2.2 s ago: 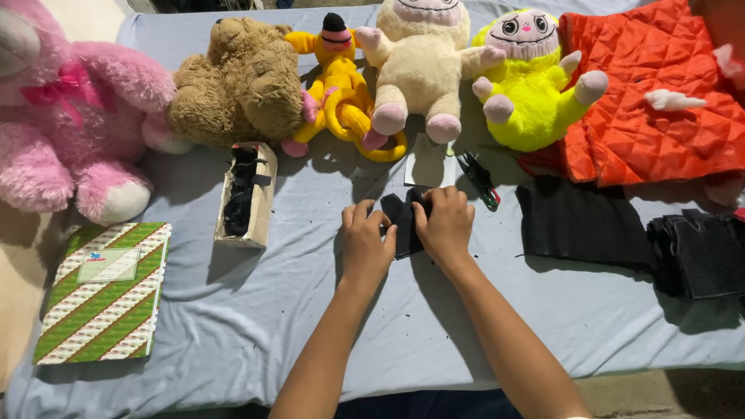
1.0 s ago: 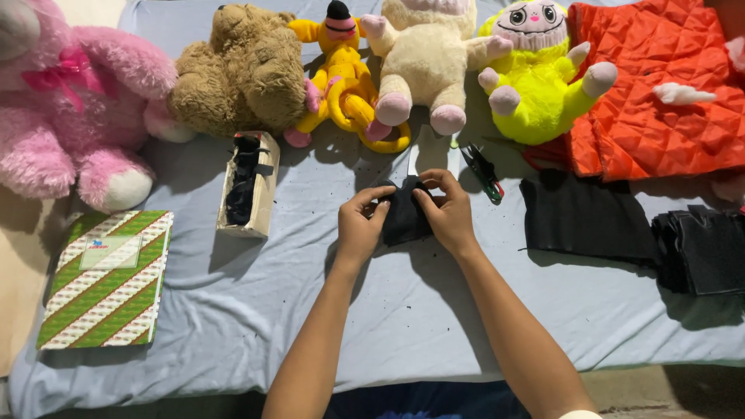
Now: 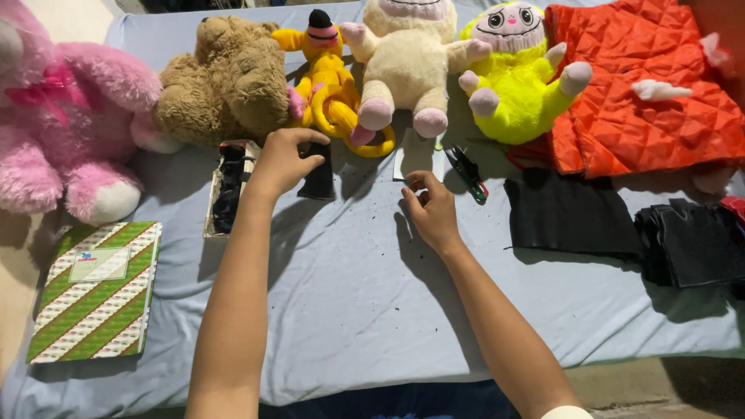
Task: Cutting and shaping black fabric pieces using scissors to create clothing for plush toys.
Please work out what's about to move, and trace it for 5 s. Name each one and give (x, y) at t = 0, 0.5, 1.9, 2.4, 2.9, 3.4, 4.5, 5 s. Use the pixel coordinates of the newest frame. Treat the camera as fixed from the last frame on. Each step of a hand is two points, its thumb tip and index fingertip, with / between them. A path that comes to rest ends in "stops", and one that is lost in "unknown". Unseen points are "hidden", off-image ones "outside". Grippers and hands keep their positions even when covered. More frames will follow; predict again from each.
long black fabric strip: (569, 215) (569, 215) (569, 215) (535, 208) (528, 206) (471, 211) (468, 216) (377, 228)
left hand: (322, 158)/(329, 139) (314, 168)/(322, 150) (384, 204)/(385, 200) (384, 203)/(385, 199) (383, 204)/(384, 200) (398, 212)/(401, 206) (417, 215)/(411, 226) (348, 216)/(353, 234)
right hand: (405, 189)/(408, 179) (403, 193)/(405, 183) (522, 187)/(525, 190) (575, 203)/(589, 180) (578, 194)/(585, 177) (499, 174)/(503, 164) (532, 202)/(526, 191) (533, 200)/(526, 190)

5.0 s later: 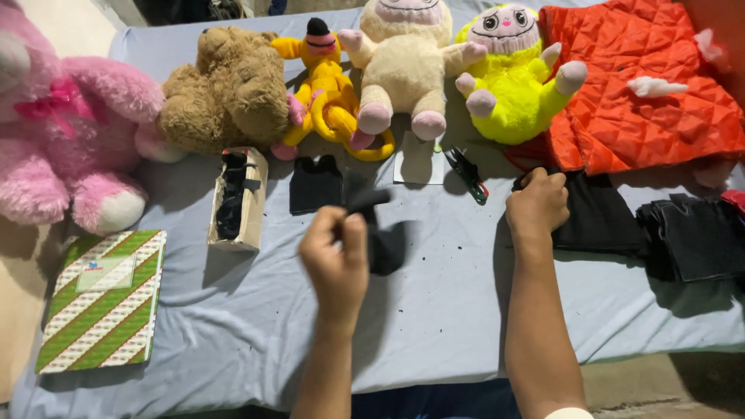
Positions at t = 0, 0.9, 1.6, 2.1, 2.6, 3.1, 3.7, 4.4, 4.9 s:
long black fabric strip: (375, 226) (405, 227) (338, 266) stops
white paper vest template: (418, 161) (418, 161) (418, 161) (412, 161) (423, 191) (416, 242) stops
small yellow-green chalk: (436, 148) (436, 148) (436, 148) (433, 144) (434, 171) (435, 200) (433, 202) (433, 203) (444, 230)
left hand: (348, 217)/(354, 235) (384, 247)/(380, 234) (341, 244)/(330, 216) (442, 275)/(436, 227) (436, 262)/(406, 252) (426, 256)/(416, 232) (430, 257)/(417, 232) (440, 257)/(428, 231) (438, 256)/(427, 229)
right hand: (532, 197)/(525, 188) (443, 178)/(443, 195) (429, 175)/(438, 170) (439, 148)/(441, 148) (439, 172)/(444, 189) (435, 201)/(438, 207) (436, 202)/(434, 205) (436, 202)/(436, 203) (448, 227)/(452, 234)

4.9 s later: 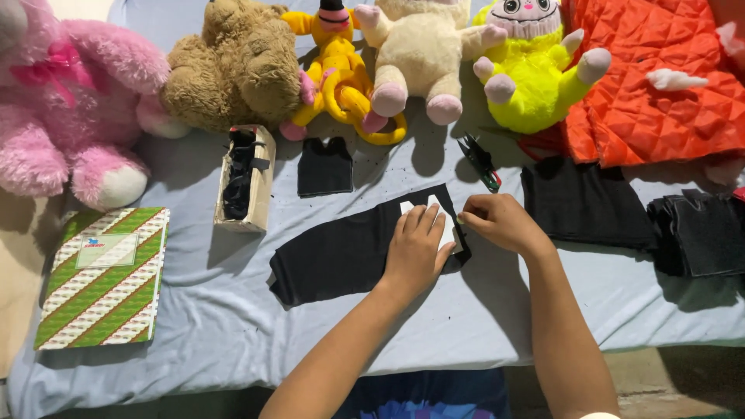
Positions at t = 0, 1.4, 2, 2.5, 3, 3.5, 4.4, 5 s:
small yellow-green chalk: (460, 219) (460, 244) (459, 228) (449, 212) (439, 200) (442, 189) (431, 191) (423, 196)
left hand: (453, 244)/(441, 218) (455, 245)/(442, 218) (452, 244)/(443, 217) (450, 247)/(444, 218) (444, 250)/(442, 230) (448, 250)/(442, 224) (444, 253)/(436, 246) (441, 253)/(433, 256)
right hand: (463, 216)/(466, 223) (463, 243)/(476, 250) (455, 226)/(468, 235) (455, 212)/(462, 216) (445, 199)/(449, 201) (453, 187)/(448, 187) (442, 188)/(440, 188) (439, 191)/(438, 201)

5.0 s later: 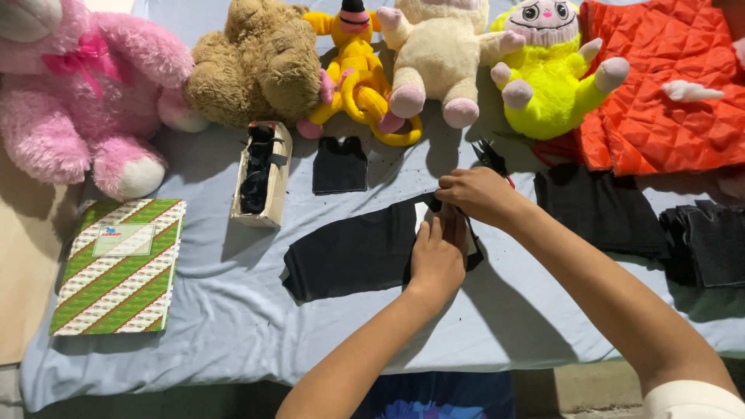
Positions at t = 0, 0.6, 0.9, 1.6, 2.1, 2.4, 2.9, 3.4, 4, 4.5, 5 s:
left hand: (454, 254)/(444, 256) (461, 255)/(446, 251) (456, 258)/(440, 246) (452, 261)/(443, 228) (449, 264)/(447, 228) (472, 242)/(458, 206) (473, 247)/(452, 230) (449, 255)/(444, 248) (461, 254)/(451, 243) (470, 248)/(457, 232) (457, 244)/(454, 226)
right hand: (453, 193)/(452, 202) (450, 205)/(453, 214) (451, 203)/(445, 206) (441, 208)/(439, 210) (437, 200)/(435, 200) (447, 210)/(445, 212) (426, 191)/(424, 194) (433, 198)/(430, 195) (421, 196)/(419, 193) (417, 203)/(417, 202) (469, 192)/(466, 193)

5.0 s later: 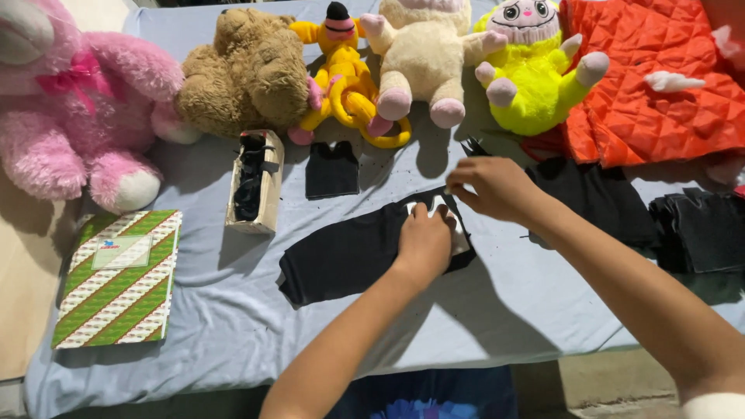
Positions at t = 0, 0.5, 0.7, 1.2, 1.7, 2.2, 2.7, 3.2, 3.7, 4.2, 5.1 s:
small yellow-green chalk: hidden (465, 246) (468, 246) hidden hidden hidden hidden hidden (466, 250) (472, 245) (481, 210)
left hand: (448, 242)/(444, 224) (446, 247)/(443, 225) (441, 248)/(440, 227) (432, 233)/(438, 225) (434, 229)/(439, 225) (429, 232)/(438, 223) (433, 230)/(439, 220) (427, 238)/(439, 222) (426, 248)/(439, 223) (426, 251)/(439, 225) (440, 257)/(444, 240)
right hand: (456, 189)/(453, 190) (478, 245)/(475, 247) (479, 247)/(478, 248) (474, 251)/(474, 250) (456, 259)/(452, 260) (429, 269)/(423, 268) (434, 262)/(434, 263) (477, 253)/(468, 250) (477, 250)/(472, 247) (477, 243)/(477, 243) (481, 205)/(484, 221)

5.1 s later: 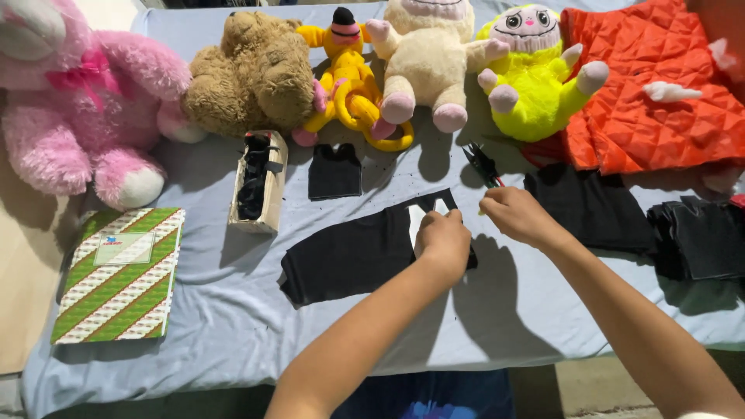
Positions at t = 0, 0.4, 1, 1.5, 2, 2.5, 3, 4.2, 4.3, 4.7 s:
white paper vest template: (436, 228) (436, 228) (436, 228) (436, 228) (436, 228) (436, 228) (436, 228) (415, 143) (417, 159) (410, 160)
small yellow-green chalk: (482, 211) (432, 195) hidden hidden hidden hidden hidden (466, 158) (465, 159) (427, 178)
left hand: (440, 257)/(444, 241) (447, 267)/(451, 248) (461, 260)/(451, 240) (449, 261)/(448, 244) (446, 258)/(452, 254) (450, 266)/(452, 255) (453, 265)/(450, 248) (405, 165)/(416, 157) (407, 188)/(419, 174) (413, 193)/(424, 180)
right hand: (482, 206)/(484, 222) (433, 193)/(440, 199) (410, 203)/(418, 204) (408, 207)/(418, 207) (407, 220)/(412, 219) (418, 248)/(411, 243) (416, 265)/(419, 257) (471, 161)/(467, 167) (467, 161)/(463, 168) (426, 176)/(431, 181)

